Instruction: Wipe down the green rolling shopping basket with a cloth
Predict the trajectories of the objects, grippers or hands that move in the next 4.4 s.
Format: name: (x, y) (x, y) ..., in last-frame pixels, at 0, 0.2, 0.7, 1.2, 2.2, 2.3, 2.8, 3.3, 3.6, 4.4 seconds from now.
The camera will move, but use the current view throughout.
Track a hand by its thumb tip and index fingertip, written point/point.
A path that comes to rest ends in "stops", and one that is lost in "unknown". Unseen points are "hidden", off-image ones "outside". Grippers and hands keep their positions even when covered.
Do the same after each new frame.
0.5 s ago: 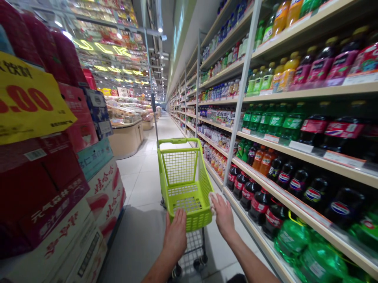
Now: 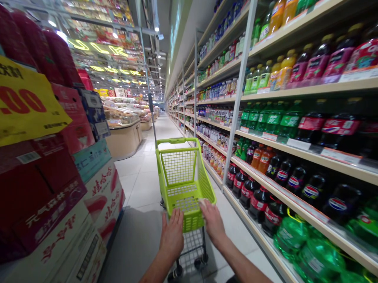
green rolling shopping basket: (185, 187) (185, 187) (185, 187) (186, 187) (188, 188) (188, 189) (189, 189) (190, 187) (189, 191) (185, 197)
small white cloth: (202, 204) (196, 209) (211, 212) (198, 221) (204, 211) (196, 211) (203, 212) (223, 203) (228, 209) (238, 208)
left hand: (177, 234)/(182, 213) (177, 233)/(181, 213) (176, 237)/(182, 213) (167, 234)/(176, 211) (174, 226)/(184, 214) (173, 227)/(184, 215) (176, 227)/(185, 217) (205, 232)/(209, 219) (190, 214)/(198, 198) (170, 214)/(179, 195)
right hand: (208, 214)/(200, 205) (203, 214)/(194, 208) (215, 221)/(207, 210) (199, 233)/(194, 219) (206, 216)/(198, 205) (203, 220)/(194, 210) (208, 219)/(200, 209) (225, 207)/(219, 200) (230, 215)/(223, 205) (236, 212)/(230, 201)

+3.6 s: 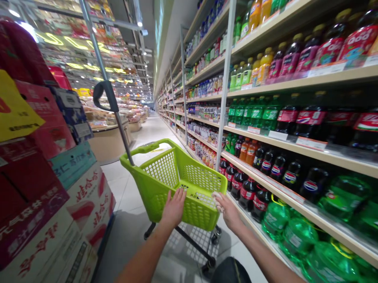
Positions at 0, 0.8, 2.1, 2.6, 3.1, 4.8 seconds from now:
green rolling shopping basket: (179, 187) (174, 194) (177, 207) (177, 208) (177, 209) (181, 203)
small white cloth: (217, 200) (226, 199) hidden hidden (175, 202) hidden
left hand: (180, 209)/(188, 193) (160, 211)/(168, 192) (141, 221)/(146, 196) (123, 215)/(126, 191) (127, 218)/(128, 193) (160, 213)/(163, 193)
right hand: (219, 206)/(212, 198) (223, 203)/(218, 193) unknown

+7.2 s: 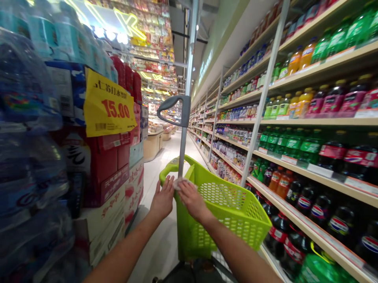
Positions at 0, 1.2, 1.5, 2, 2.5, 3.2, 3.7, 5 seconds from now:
small white cloth: (178, 184) (219, 221) (225, 228) (241, 228) (255, 224) (266, 249) (241, 234) (200, 217)
left hand: (169, 196)/(175, 181) (196, 208)/(203, 195) (202, 213)/(208, 199) (208, 217)/(214, 202) (212, 222)/(218, 205) (207, 217)/(213, 201) (200, 216)/(206, 199) (164, 201)/(172, 182)
right hand: (180, 192)/(174, 186) (224, 230)/(217, 218) (230, 236)/(223, 226) (246, 236)/(238, 226) (261, 235)/(254, 222) (273, 248)/(264, 234) (247, 240)/(238, 226) (205, 220)/(197, 210)

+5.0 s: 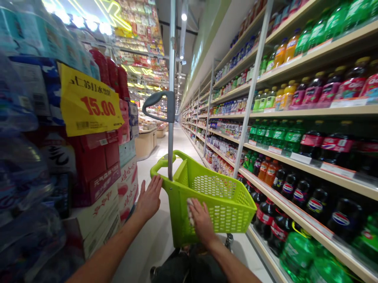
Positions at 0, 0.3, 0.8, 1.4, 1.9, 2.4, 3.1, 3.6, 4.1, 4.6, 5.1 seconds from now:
small white cloth: (190, 208) (180, 191) (163, 147) (163, 163) (162, 161) (186, 184) (189, 188) (190, 187) (190, 186) (195, 188) (200, 186)
left hand: (154, 196)/(162, 177) (154, 194)/(162, 176) (150, 190)/(159, 173) (149, 191)/(158, 175) (149, 191)/(159, 175) (150, 194)/(159, 175) (155, 194)/(160, 174) (160, 191)/(161, 174) (160, 191)/(162, 174) (159, 191)/(161, 174) (164, 190)/(169, 175)
right hand: (195, 211)/(187, 202) (178, 202)/(172, 196) (167, 159)/(160, 152) (170, 169)/(163, 165) (169, 168)/(161, 163) (187, 186)/(182, 178) (195, 195)/(187, 187) (195, 195)/(188, 186) (194, 195)/(188, 185) (202, 197)/(195, 186) (202, 195)/(196, 187)

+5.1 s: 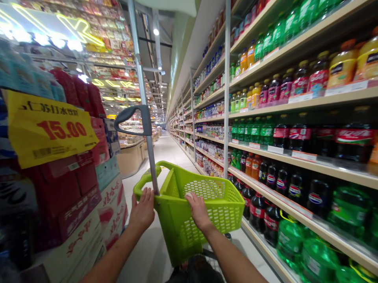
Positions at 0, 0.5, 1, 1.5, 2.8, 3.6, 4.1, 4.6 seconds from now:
green rolling shopping basket: (192, 207) (190, 207) (189, 206) (192, 206) (190, 210) (191, 210) (190, 205) (188, 200)
small white cloth: (188, 196) (211, 200) (213, 198) (195, 200) (147, 169) (162, 227) (178, 210) (201, 206)
left hand: (149, 208)/(153, 191) (148, 207)/(150, 191) (150, 208)/(151, 190) (152, 209)/(153, 191) (134, 212)/(141, 191) (137, 215)/(143, 191) (144, 208)/(143, 189) (180, 214)/(186, 200)
right hand: (191, 205)/(184, 197) (219, 211)/(208, 201) (223, 211)/(212, 201) (205, 213)/(193, 201) (152, 182)/(143, 178) (163, 238)/(158, 234) (186, 223)/(177, 218) (208, 221)/(199, 211)

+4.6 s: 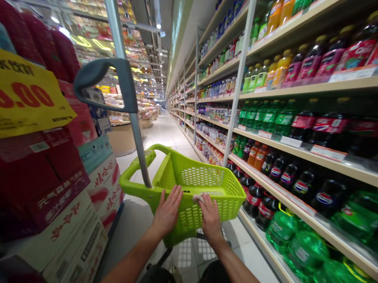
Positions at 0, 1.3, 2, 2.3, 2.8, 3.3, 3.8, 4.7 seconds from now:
green rolling shopping basket: (186, 193) (188, 194) (192, 193) (192, 193) (188, 193) (189, 189) (194, 186) (191, 186)
small white cloth: (200, 199) (236, 214) (181, 214) (178, 212) (177, 191) (173, 186) (171, 183) (167, 201)
left hand: (176, 207)/(183, 192) (195, 216)/(200, 198) (184, 216)/(183, 218) (183, 218)/(182, 217) (148, 197)/(143, 179) (152, 196)/(148, 178) (157, 197)/(160, 180) (147, 195)/(150, 180)
right hand: (206, 215)/(197, 204) (241, 221)/(235, 206) (181, 230)/(182, 211) (183, 225)/(180, 207) (182, 200)/(174, 190) (177, 199)/(170, 186) (174, 195)/(168, 182) (171, 216)/(161, 208)

